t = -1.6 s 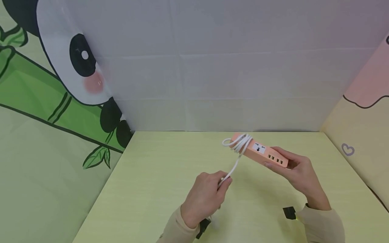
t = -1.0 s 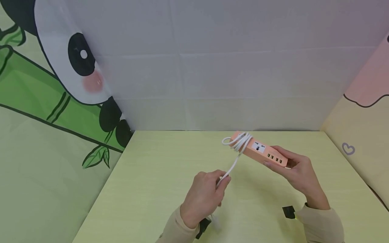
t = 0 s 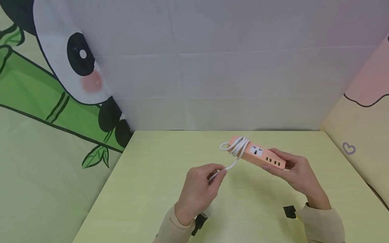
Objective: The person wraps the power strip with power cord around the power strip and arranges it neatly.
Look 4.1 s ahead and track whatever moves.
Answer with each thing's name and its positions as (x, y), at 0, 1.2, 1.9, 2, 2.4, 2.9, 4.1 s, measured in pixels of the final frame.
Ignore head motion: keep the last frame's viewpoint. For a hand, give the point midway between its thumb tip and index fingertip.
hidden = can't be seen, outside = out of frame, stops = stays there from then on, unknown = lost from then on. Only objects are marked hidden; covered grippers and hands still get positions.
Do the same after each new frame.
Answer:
pink power strip with white cord: (255, 153) (249, 161) (245, 174) (245, 175) (245, 181) (246, 188) (251, 189)
right hand: (262, 158) (255, 165) (252, 175) (252, 177) (252, 181) (252, 187) (260, 184)

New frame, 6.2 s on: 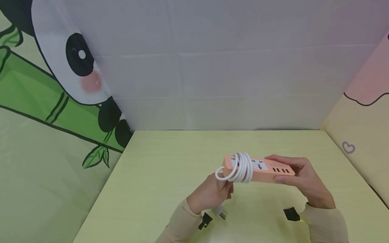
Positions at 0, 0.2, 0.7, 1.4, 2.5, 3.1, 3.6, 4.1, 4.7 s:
pink power strip with white cord: (257, 169) (256, 171) (254, 168) (253, 165) (254, 161) (249, 161) (247, 161) (246, 158) (240, 165)
left hand: (228, 183) (227, 185) (224, 190) (228, 183) (233, 185) (229, 185) (226, 181) (229, 180) (221, 169)
right hand: (265, 166) (264, 169) (262, 166) (262, 164) (261, 162) (257, 162) (254, 163) (251, 161) (246, 166)

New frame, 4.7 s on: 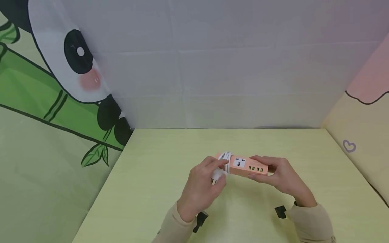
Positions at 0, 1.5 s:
pink power strip with white cord: (239, 165) (228, 178)
right hand: (245, 166) (232, 178)

